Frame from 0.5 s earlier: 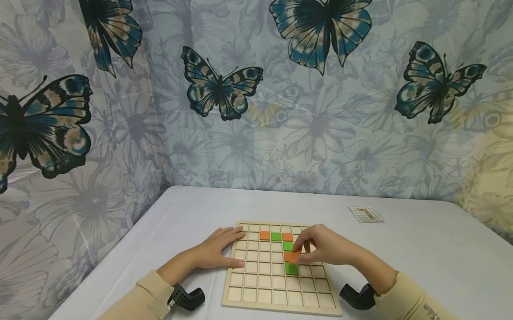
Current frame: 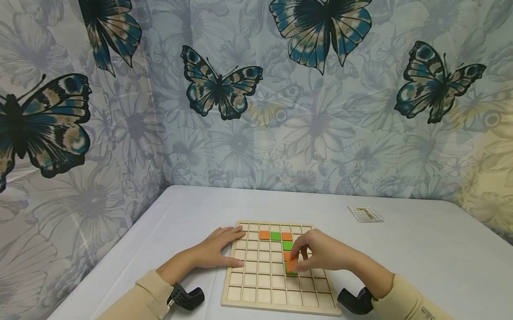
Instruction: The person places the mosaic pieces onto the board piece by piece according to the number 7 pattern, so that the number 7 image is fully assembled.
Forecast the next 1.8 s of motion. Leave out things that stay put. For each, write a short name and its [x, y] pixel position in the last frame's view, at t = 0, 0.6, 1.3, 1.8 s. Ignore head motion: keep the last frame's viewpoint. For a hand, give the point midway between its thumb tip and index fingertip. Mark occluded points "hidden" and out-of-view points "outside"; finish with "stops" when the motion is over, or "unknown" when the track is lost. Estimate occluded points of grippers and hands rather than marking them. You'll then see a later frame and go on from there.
orange square mosaic tile: [292, 265] [290, 274] [292, 280] [291, 281]
right hand: [300, 268] [297, 277] [298, 283] [299, 285]

